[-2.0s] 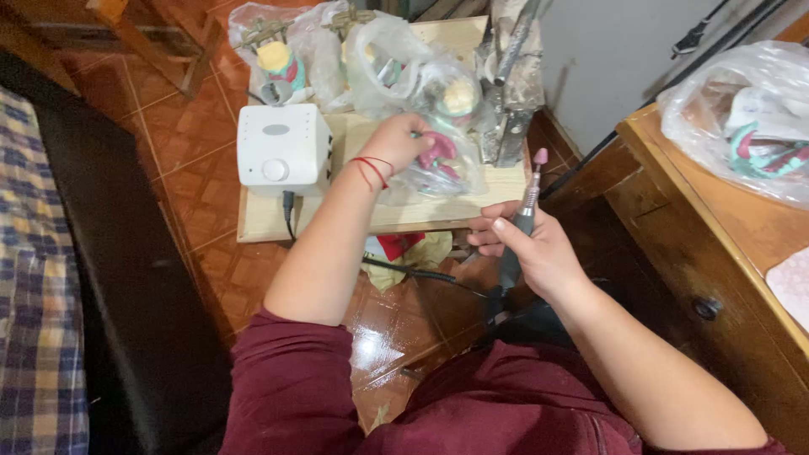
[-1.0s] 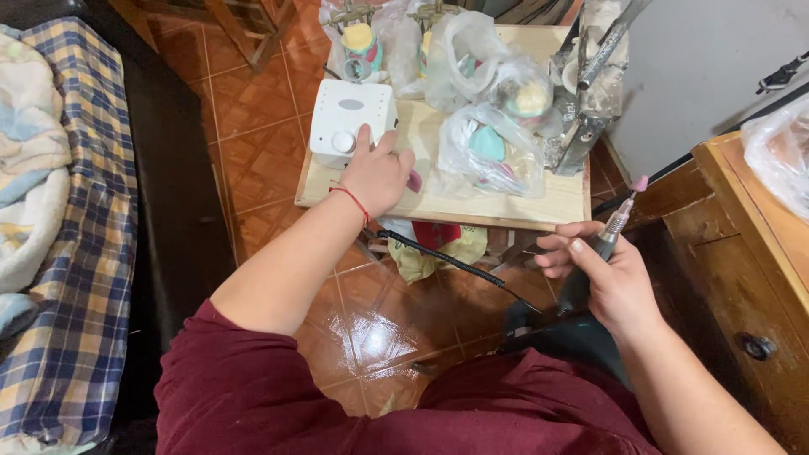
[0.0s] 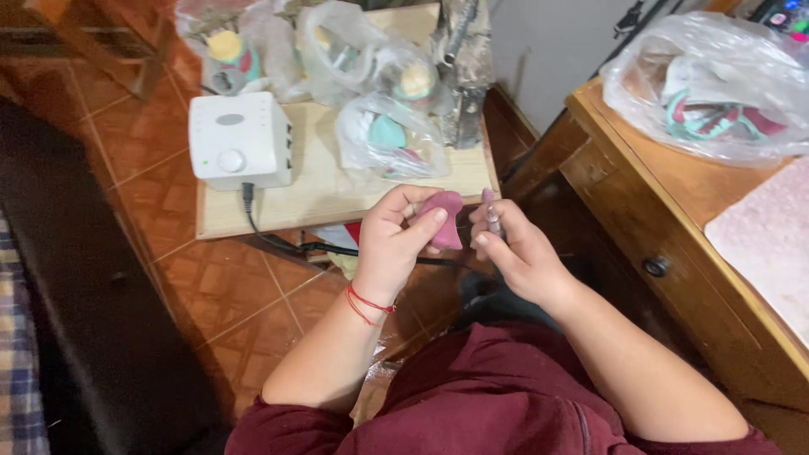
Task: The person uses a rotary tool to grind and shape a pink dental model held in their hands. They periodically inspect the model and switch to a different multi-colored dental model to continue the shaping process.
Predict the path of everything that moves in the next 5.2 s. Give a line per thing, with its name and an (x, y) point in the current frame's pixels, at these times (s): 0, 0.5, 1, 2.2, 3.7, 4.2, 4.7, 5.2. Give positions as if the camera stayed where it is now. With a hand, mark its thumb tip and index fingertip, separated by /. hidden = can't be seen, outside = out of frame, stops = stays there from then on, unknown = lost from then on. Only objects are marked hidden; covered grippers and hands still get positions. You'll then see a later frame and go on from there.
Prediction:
rotary handpiece with pink grinding bit: (494, 225) (506, 244) (511, 232) (511, 229) (513, 232) (504, 262) (506, 255) (507, 252)
pink denture plate: (444, 217) (483, 237) (481, 238) (480, 235) (486, 247) (474, 226) (481, 226) (480, 224)
left hand: (446, 214)/(441, 196) (481, 230)/(472, 212) (487, 232)/(479, 214) (485, 232)/(482, 215) (484, 236)/(474, 222) (469, 217)/(467, 195) (478, 217)/(475, 192) (477, 213)/(472, 190)
right hand: (480, 235)/(473, 217) (490, 236)/(487, 253) (490, 227)/(498, 254) (483, 230)/(499, 253) (483, 249)/(498, 249) (472, 277)/(503, 266) (487, 258)/(500, 265) (486, 261)/(496, 264)

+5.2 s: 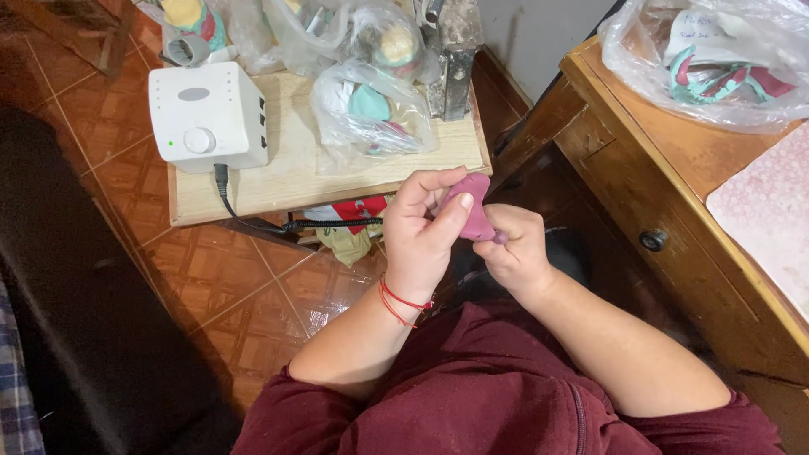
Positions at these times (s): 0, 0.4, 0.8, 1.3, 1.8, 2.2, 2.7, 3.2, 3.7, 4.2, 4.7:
rotary handpiece with pink grinding bit: (501, 236) (501, 232) (495, 225) (518, 213) (507, 232) (508, 224) (514, 220) (502, 233) (497, 234) (499, 231) (502, 228)
pink denture plate: (473, 207) (471, 206) (473, 213) (467, 216) (471, 221) (472, 223) (478, 226) (471, 224) (471, 222) (471, 218) (468, 215)
left hand: (469, 196)/(464, 171) (470, 197)/(463, 171) (476, 205)/(476, 179) (470, 210)/(457, 181) (470, 209)/(459, 184) (474, 211)/(463, 185) (477, 222)/(472, 198) (475, 218)/(475, 201) (478, 215)/(476, 200) (477, 209)/(475, 196) (471, 206)/(469, 195)
right hand: (479, 247)/(488, 249) (473, 248)/(495, 241) (471, 256)/(493, 233) (469, 246)/(507, 225) (479, 249)/(497, 240) (475, 252)/(502, 236) (490, 246)/(508, 231) (463, 250)/(497, 245) (464, 247)/(488, 250) (466, 240)/(485, 248) (466, 232)/(502, 243)

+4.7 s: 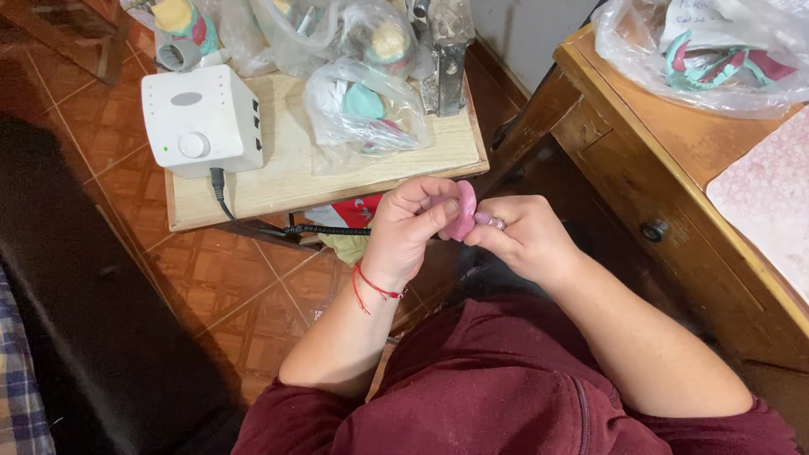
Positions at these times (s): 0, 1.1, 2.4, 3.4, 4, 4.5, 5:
pink denture plate: (461, 211) (468, 237) (459, 209) (459, 205) (460, 211) stops
left hand: (463, 203)/(461, 191) (468, 228)/(468, 218) (458, 201)/(459, 191) (458, 196)/(457, 186) (467, 202)/(466, 190) (467, 210)/(472, 192) (459, 211)/(460, 182)
right hand: (458, 229)/(496, 239) (456, 262)/(499, 246) (453, 238)/(488, 238) (461, 231)/(497, 235) (453, 237)/(494, 238) (448, 249)/(489, 240) (463, 224)/(499, 237)

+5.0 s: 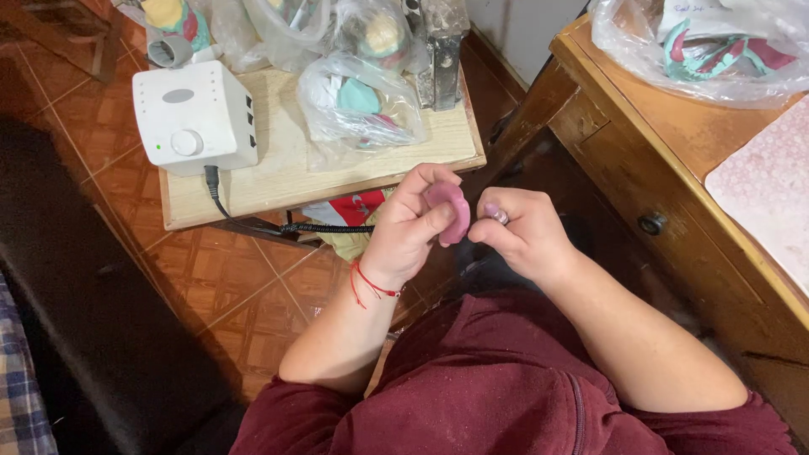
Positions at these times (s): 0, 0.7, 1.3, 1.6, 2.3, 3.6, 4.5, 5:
rotary handpiece with pink grinding bit: (499, 216) (486, 227) (485, 226) (487, 227) (492, 227) (493, 225) (496, 211) (495, 234)
left hand: (454, 207)/(455, 178) (451, 200)/(448, 176) (450, 196)/(445, 171) (452, 196)/(446, 174) (462, 209)/(459, 178) (459, 212)/(457, 178) (456, 237)/(463, 201) (458, 212)/(455, 182)
right hand: (458, 220)/(495, 232) (450, 239)/(479, 238) (454, 238)/(476, 238) (454, 241)/(481, 239) (450, 240)/(487, 237) (457, 234)/(491, 238) (463, 236)/(499, 227) (456, 248)/(493, 242)

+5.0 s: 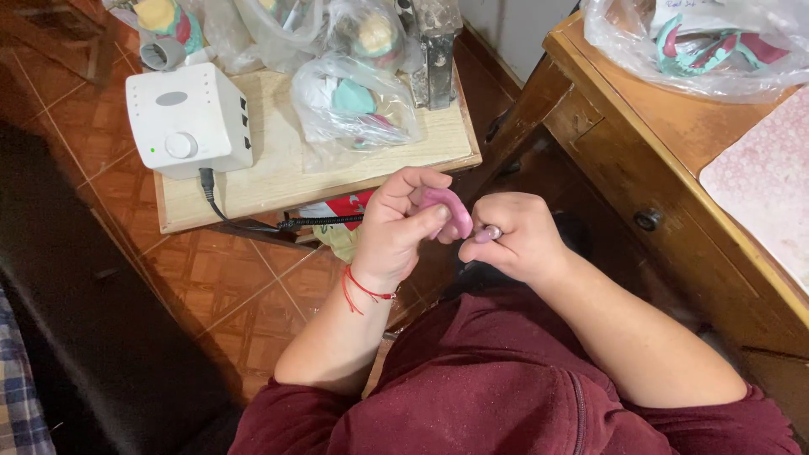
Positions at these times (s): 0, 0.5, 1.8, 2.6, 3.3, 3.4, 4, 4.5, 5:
rotary handpiece with pink grinding bit: (490, 233) (492, 228) (504, 225) (499, 208) (509, 189) (508, 189) (523, 183) (512, 204) (522, 211)
pink denture plate: (450, 210) (460, 217) (469, 221) (444, 212) (456, 186) (456, 187) (466, 174) (461, 204) (459, 207)
teal dental cast: (353, 97) (353, 97) (353, 97) (353, 97) (364, 96) (362, 99) (335, 74) (461, 186) (464, 188)
left hand: (454, 211)/(450, 181) (466, 216)/(458, 185) (476, 217)/(459, 199) (450, 216)/(443, 189) (357, 120)/(351, 86) (353, 119)/(354, 83) (328, 75)/(321, 46) (444, 229)/(465, 163) (483, 225)/(473, 161)
right hand: (452, 248)/(489, 241) (461, 253)/(488, 241) (466, 234)/(498, 233) (458, 230)/(465, 221) (473, 192)/(476, 191) (474, 191)/(475, 191) (484, 181)/(485, 183) (469, 205)/(468, 199) (471, 201)/(478, 191)

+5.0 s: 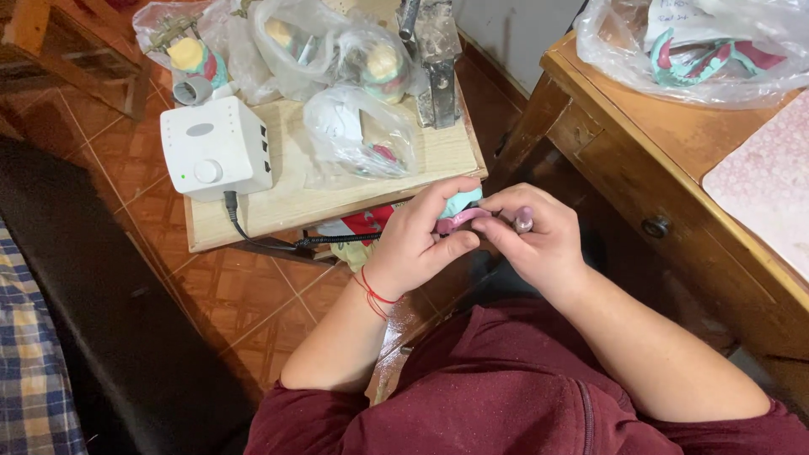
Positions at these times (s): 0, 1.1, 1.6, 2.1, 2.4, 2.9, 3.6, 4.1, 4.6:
rotary handpiece with pink grinding bit: (522, 222) (509, 218) (517, 205) (509, 211) (511, 210) (510, 211) (532, 224) (526, 229) (522, 233)
pink denture plate: (461, 220) (448, 226) (349, 119) (342, 121) stops
teal dental cast: (460, 202) (451, 216) (356, 134) hidden hidden hidden (351, 138) stops
pink and teal horseshoe dental model: (380, 155) (380, 155) (380, 155) (376, 157) (376, 145) (351, 117) (489, 209) stops
left hand: (484, 237)/(474, 176) (449, 225)/(450, 208) (344, 126)/(335, 107) (374, 167)/(359, 150) (376, 155)/(364, 137) (362, 127)/(347, 114) (476, 234)/(469, 178) (473, 231)/(476, 211) (474, 228)/(474, 214)
right hand: (473, 214)/(479, 205) (466, 222)/(471, 206) (477, 208)/(479, 185) (472, 219)/(472, 197) (476, 216)/(474, 197) (473, 213)/(475, 192) (503, 200)/(493, 192) (496, 193)/(489, 195) (493, 202)/(484, 203)

